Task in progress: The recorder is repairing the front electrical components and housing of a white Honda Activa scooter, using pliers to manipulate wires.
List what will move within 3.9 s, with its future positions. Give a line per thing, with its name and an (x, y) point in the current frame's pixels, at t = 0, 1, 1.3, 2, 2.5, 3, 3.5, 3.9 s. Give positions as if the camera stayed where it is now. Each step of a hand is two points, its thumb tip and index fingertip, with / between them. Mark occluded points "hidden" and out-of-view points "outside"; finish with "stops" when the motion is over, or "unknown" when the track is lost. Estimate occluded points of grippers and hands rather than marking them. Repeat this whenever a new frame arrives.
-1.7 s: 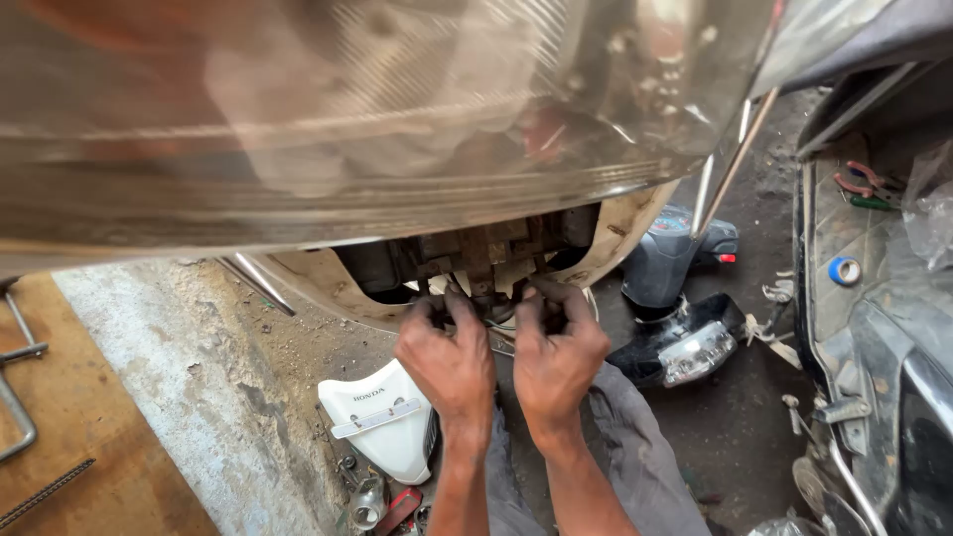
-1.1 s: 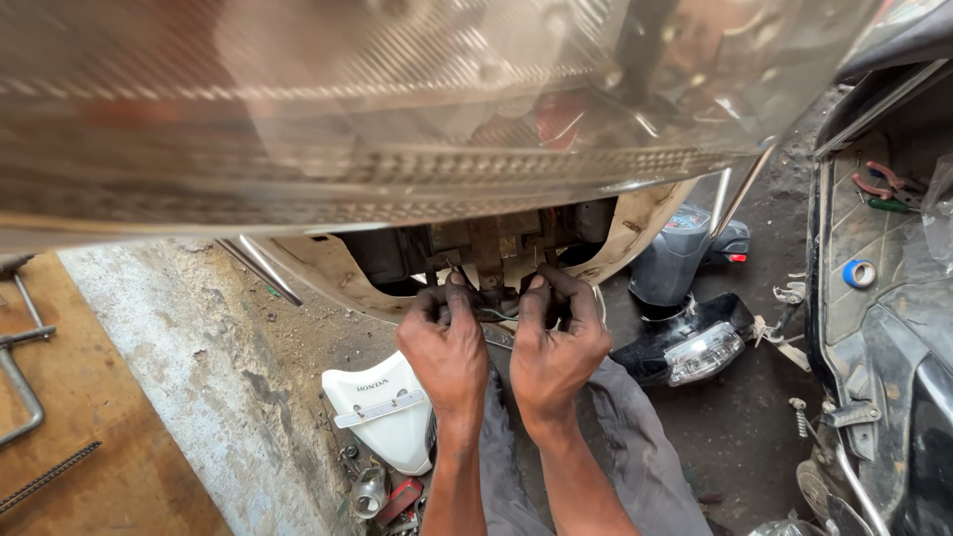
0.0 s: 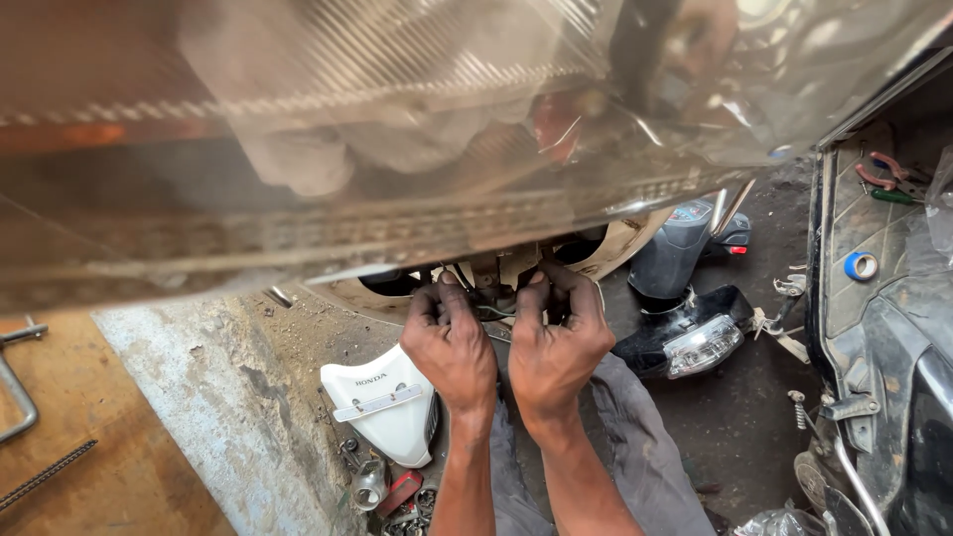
right hand: (537, 282)/(545, 271) (537, 290)/(539, 282) (537, 294)/(541, 288) (540, 287)/(540, 279) (543, 286)/(542, 281) (540, 284)/(539, 280) (539, 291)/(541, 284) (531, 294)/(530, 282)

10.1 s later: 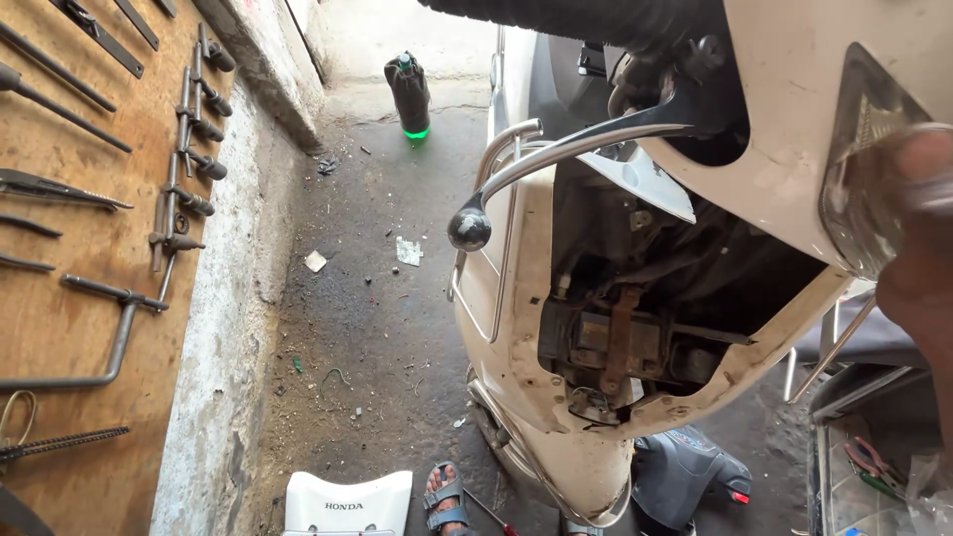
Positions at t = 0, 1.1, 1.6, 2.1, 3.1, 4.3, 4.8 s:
white scooter handlebar with headlight and speedometer: (841, 104) (557, 111) (513, 145) (528, 208) (434, 376) (442, 407) (467, 364)

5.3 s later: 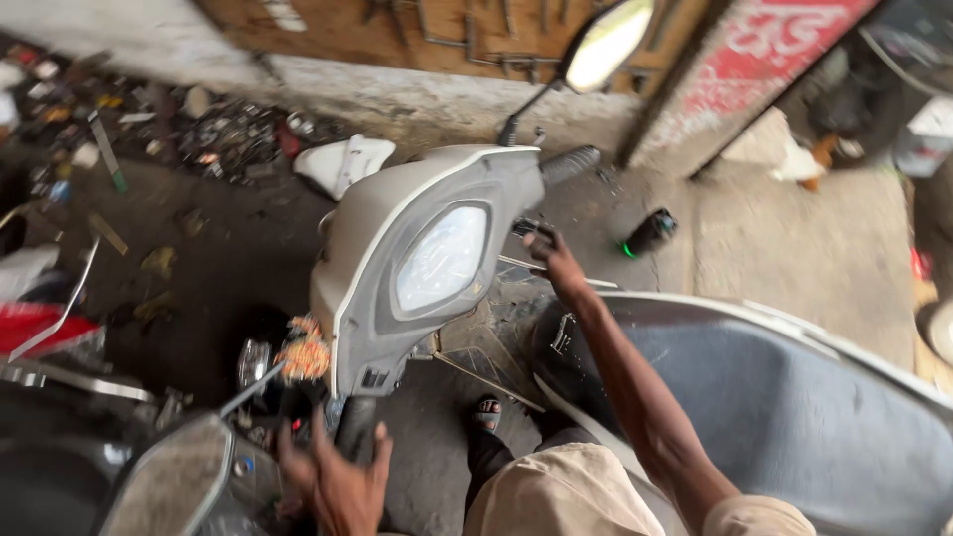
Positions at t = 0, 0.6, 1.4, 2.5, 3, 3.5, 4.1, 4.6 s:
small black electrical switch: (529, 231) (534, 221) (525, 215) (522, 209) (520, 208) (528, 211) (532, 202) (531, 203)
left hand: (380, 434)/(313, 416) (383, 403)/(332, 389) (382, 417)/(347, 409) (395, 417)/(338, 411) (395, 409)/(339, 414) (431, 330)/(421, 327) (452, 388)/(430, 395) (397, 416)/(353, 416)
right hand: (528, 243)/(535, 232) (518, 237)/(526, 209) (510, 234)/(513, 212) (507, 231)/(511, 204) (505, 229)/(510, 202) (514, 226)/(518, 204) (520, 215)/(523, 199) (520, 219)/(524, 199)

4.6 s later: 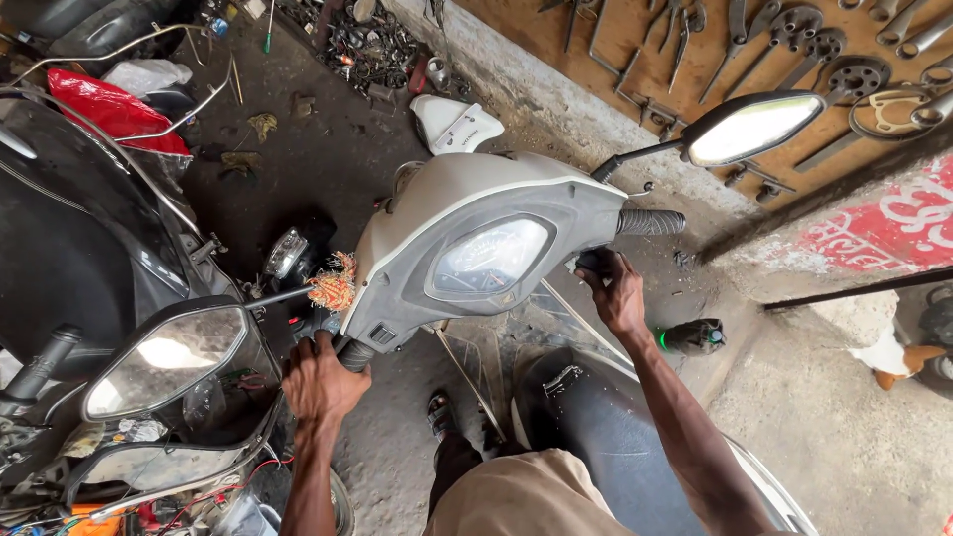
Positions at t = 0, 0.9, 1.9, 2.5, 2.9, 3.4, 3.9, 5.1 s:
white scooter handlebar with headlight and speedometer: (476, 241) (476, 244) (467, 250) (457, 253) (451, 249) (438, 254) (439, 253) (439, 261)
small black electrical switch: (594, 262) (590, 264) (573, 276) (564, 281) (566, 274) (568, 272) stops
left hand: (363, 367)/(327, 344) (359, 371)/(321, 342) (539, 316)/(544, 304) (550, 292)/(557, 268) (559, 290)/(559, 267) (560, 290)/(555, 269) (559, 291)/(560, 271) (561, 291)/(562, 275)
right hand: (579, 271)/(592, 256) (573, 271)/(593, 258) (613, 268)/(617, 191) (610, 257)/(617, 202) (615, 256)/(624, 196) (610, 263)/(627, 209) (614, 262)/(624, 206) (618, 258)/(625, 214)

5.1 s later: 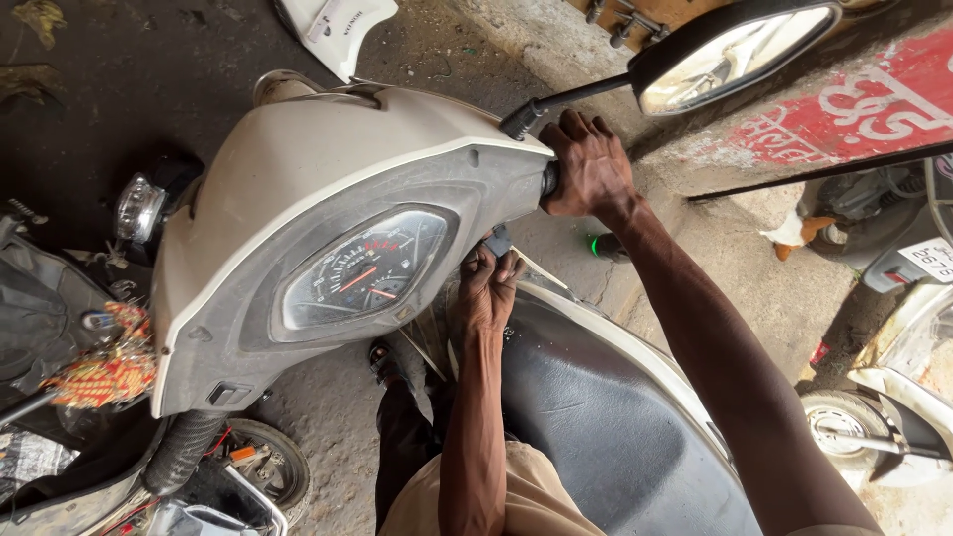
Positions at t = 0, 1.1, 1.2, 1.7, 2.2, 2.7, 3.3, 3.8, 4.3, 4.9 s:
white scooter handlebar with headlight and speedometer: (343, 238) (376, 213) (370, 215) (370, 226) (404, 212) (440, 224) (435, 322) (310, 306) (277, 311) (306, 306)
small black electrical switch: (497, 243) (462, 273) (462, 273) (462, 273) (462, 273) hidden hidden hidden hidden hidden
left hand: (492, 255)/(489, 233) (290, 385)/(210, 402) (287, 387)/(211, 402) (287, 385)/(222, 405) (325, 376)/(255, 394) (365, 387)/(339, 384) (194, 516)/(197, 506) (157, 237)/(161, 233) (220, 198)/(229, 180) (219, 207)/(225, 182)
right hand: (551, 197)/(550, 138) (574, 166)/(586, 95) (576, 177)/(574, 92) (567, 180)/(562, 103) (581, 167)/(596, 93) (424, 390)/(448, 357) (330, 464)/(387, 455) (197, 447)/(283, 425) (168, 462)/(249, 452) (186, 472)/(255, 462)

